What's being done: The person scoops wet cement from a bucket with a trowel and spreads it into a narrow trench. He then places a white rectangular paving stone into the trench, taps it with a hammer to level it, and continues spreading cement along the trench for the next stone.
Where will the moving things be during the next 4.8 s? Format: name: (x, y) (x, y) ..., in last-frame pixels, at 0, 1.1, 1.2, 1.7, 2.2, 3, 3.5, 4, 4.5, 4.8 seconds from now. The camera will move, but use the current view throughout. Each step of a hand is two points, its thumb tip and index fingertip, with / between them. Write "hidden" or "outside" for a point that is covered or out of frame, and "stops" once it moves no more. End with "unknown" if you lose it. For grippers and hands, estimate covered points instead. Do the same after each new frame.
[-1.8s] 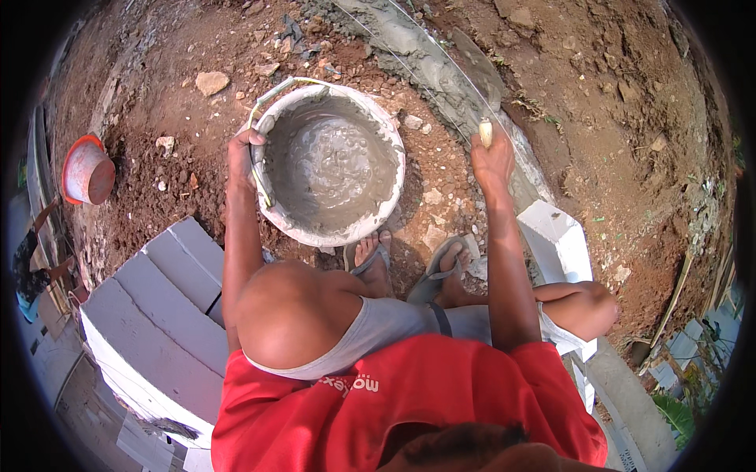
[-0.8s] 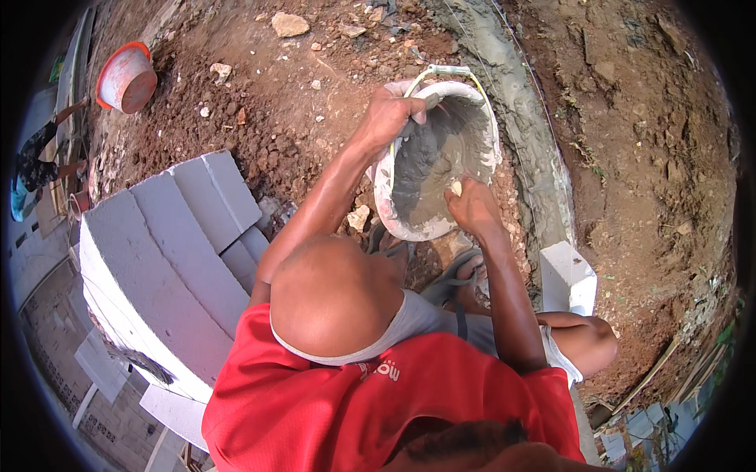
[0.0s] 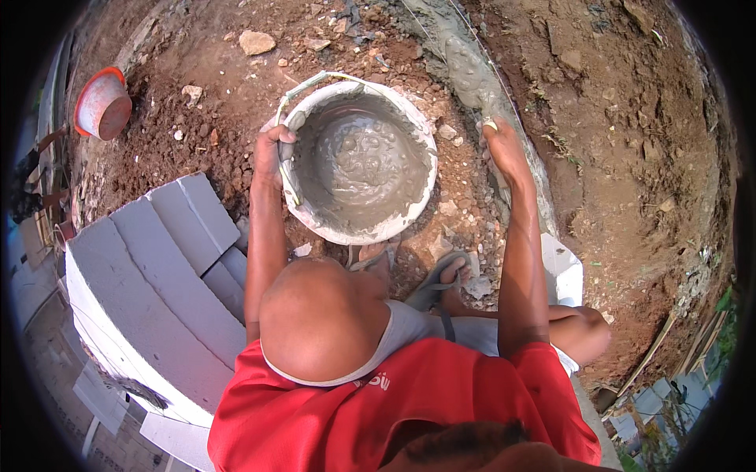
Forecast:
white cement bucket: (357, 162) (362, 165) (361, 167) (362, 162) (378, 165) (372, 158) (360, 161) (355, 156) (354, 161) (356, 155)
wooden-handled trowel: (484, 109) (457, 11) (456, 13) (436, 130) (384, 184) outside (511, 157) (429, 150) (398, 172) (398, 172)
left hand: (290, 134)/(294, 114) (296, 134)/(300, 124) (297, 136)/(301, 126) (300, 129)/(304, 123) (327, 135)/(336, 118) (301, 129)/(306, 120) (294, 136)/(302, 117) (296, 126)/(298, 121) (290, 161)/(277, 160) (144, 397)/(118, 380)
right hand: (481, 131)/(481, 130) (444, 41)/(461, 35) (445, 43)/(461, 39) (465, 185)/(464, 173) (422, 223)/(420, 222) (433, 22)/(441, 17) (505, 198)/(521, 184) (472, 210)/(466, 187) (521, 214)/(519, 206) (469, 348)/(463, 339)

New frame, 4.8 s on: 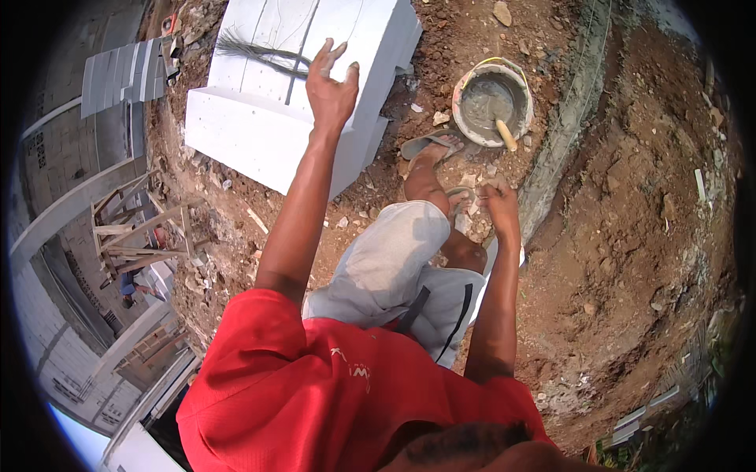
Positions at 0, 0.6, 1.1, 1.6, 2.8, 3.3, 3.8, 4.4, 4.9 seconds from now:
white rectangular block: (257, 139) (264, 152) (259, 180) (287, 335) (520, 199) (512, 187) (508, 182) (529, 195) (515, 197)
left hand: (355, 65)/(344, 46) (251, 153)/(269, 153) (257, 202)/(277, 194) (259, 303)/(297, 287) (484, 213)/(470, 166) (484, 216)/(494, 161) (483, 215)/(492, 161) (494, 217)/(499, 167) (510, 264)/(521, 229)
right hand: (484, 187)/(480, 188) (311, 145)/(336, 130) (320, 219)/(343, 200) (342, 357)/(391, 345) (524, 183)/(542, 187) (517, 239)/(527, 245) (509, 244)/(514, 247) (560, 246)/(557, 246) (548, 130)/(548, 138)

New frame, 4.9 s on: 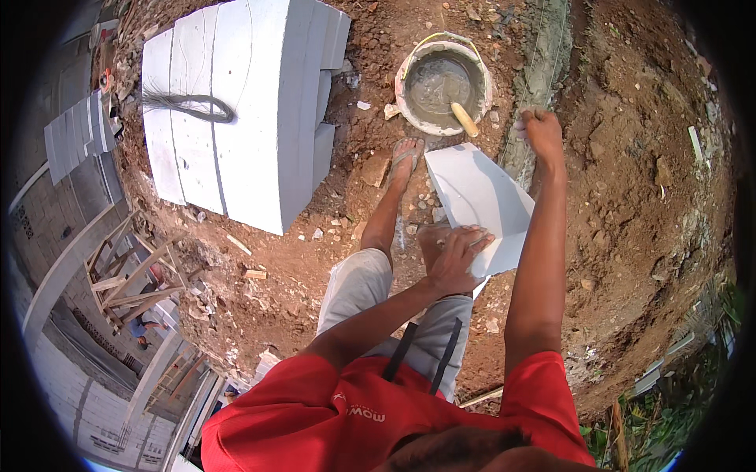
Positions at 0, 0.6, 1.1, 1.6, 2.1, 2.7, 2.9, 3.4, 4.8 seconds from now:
wooden-handled trowel: (458, 112) (469, 91) (448, 109) (463, 101) (540, 133) (532, 192) (538, 181) (599, 226) (525, 223)
white rectangular block: (478, 203) (467, 183) (456, 182) (472, 191) (488, 192) (492, 190) (490, 191) (490, 187) (483, 182)
left hand: (483, 271)/(491, 236) (496, 278)/(505, 251) (492, 278)/(497, 248) (487, 270)/(495, 237) (475, 232)/(461, 175) (466, 224)/(449, 164) (464, 223)/(452, 165) (467, 224)/(448, 162) (462, 219)/(445, 159)
right hand: (518, 110)/(518, 119) (474, 113)/(489, 106) (456, 133)/(458, 133) (496, 132)/(490, 127) (569, 203)/(561, 187) (564, 232)/(569, 214) (560, 217)/(567, 205) (562, 263)/(568, 255) (526, 276)/(530, 269)

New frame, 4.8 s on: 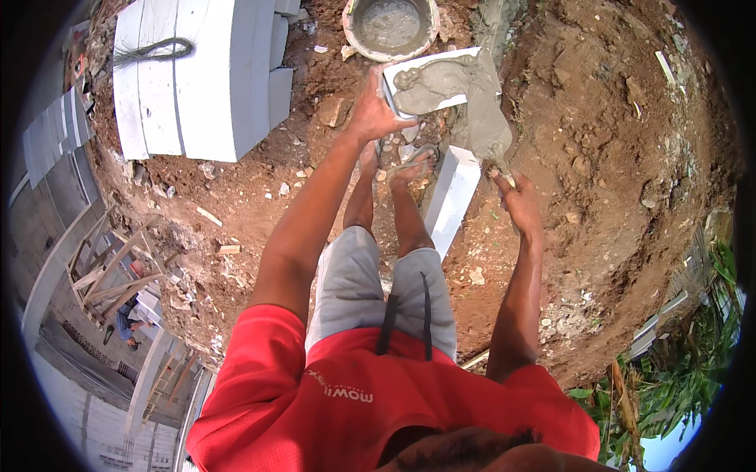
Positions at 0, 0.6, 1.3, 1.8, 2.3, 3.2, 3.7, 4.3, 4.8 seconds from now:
wooden-handled trowel: (490, 130) (474, 52) (415, 31) stops
white rectangular block: (435, 83) (433, 102) (400, 131) (405, 148) (472, 143) (516, 86) (502, 94) (501, 87) (496, 92)
left hand: (418, 122)/(392, 65) (438, 147)/(416, 89) (362, 189)/(355, 150) (393, 121)/(386, 119) (437, 135)/(443, 152) (495, 59)/(495, 79) (480, 62)/(485, 77) (496, 69)/(491, 73) (511, 78)/(497, 55)
right hand: (500, 177)/(504, 175) (470, 73)/(484, 80) (423, 101)/(428, 122) (425, 135)/(429, 134) (481, 168)/(519, 129) (513, 94)/(538, 71) (495, 97)/(518, 80) (482, 105)/(506, 91) (473, 118)/(498, 106)

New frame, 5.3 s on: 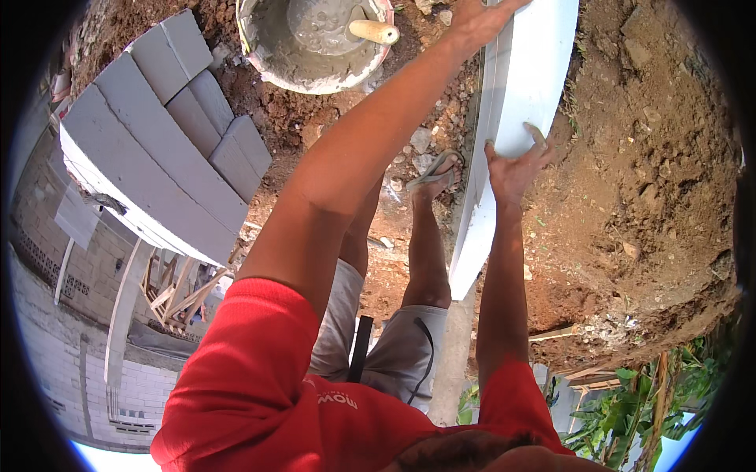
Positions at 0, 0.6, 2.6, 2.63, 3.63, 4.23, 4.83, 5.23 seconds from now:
white rectangular block: (529, 77) (522, 77) (501, 118) (502, 117) (505, 92) (508, 98) (514, 109) (508, 114)
left hand: outside outside (535, 34)/(522, 6) (537, 33)/(524, 6) outside outside (493, 95)/(550, 126) (500, 100)/(548, 135)
right hand: (492, 143)/(527, 123) (491, 141)/(526, 122) (506, 183)/(530, 183) (506, 184)/(531, 184) (517, 174)/(534, 163) (513, 175)/(527, 167) (497, 171)/(529, 175) (480, 172)/(525, 180)

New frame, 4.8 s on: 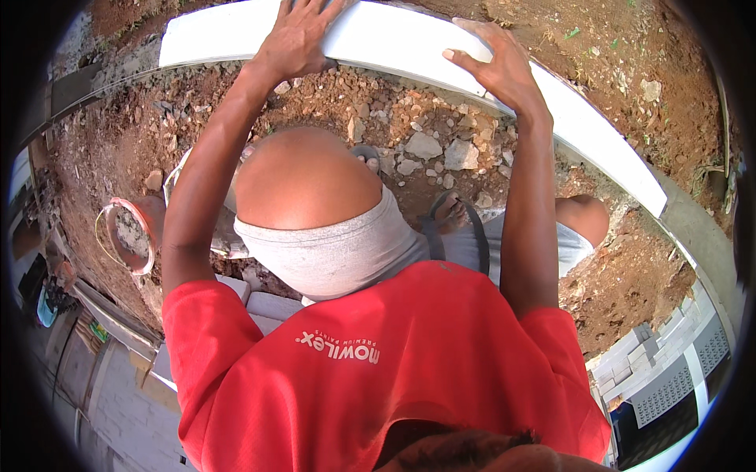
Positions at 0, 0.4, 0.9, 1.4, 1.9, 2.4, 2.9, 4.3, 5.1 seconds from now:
white rectangular block: (343, 33) (348, 39) (352, 40) (332, 32) (353, 32) (361, 26) (317, 25) (335, 24) (325, 30)
claw hammer: hidden hidden hidden hidden (556, 269) (556, 269) (547, 259) (632, 252) (507, 101)
left hand: (330, 55)/outside (334, 47)/outside (334, 44)/outside (339, 53)/outside (319, 52)/outside (312, 66)/outside (292, 52)/outside (440, 16)/(398, 13) (455, 21)/(396, 28)
right hand: (450, 61)/(461, 22) (456, 87)/(462, 25) (458, 84)/(464, 23) (466, 89)/(459, 26) (528, 96)/(553, 68) (532, 262)/(527, 263) (522, 267)/(525, 280) (609, 244)/(598, 244) (501, 146)/(495, 159)

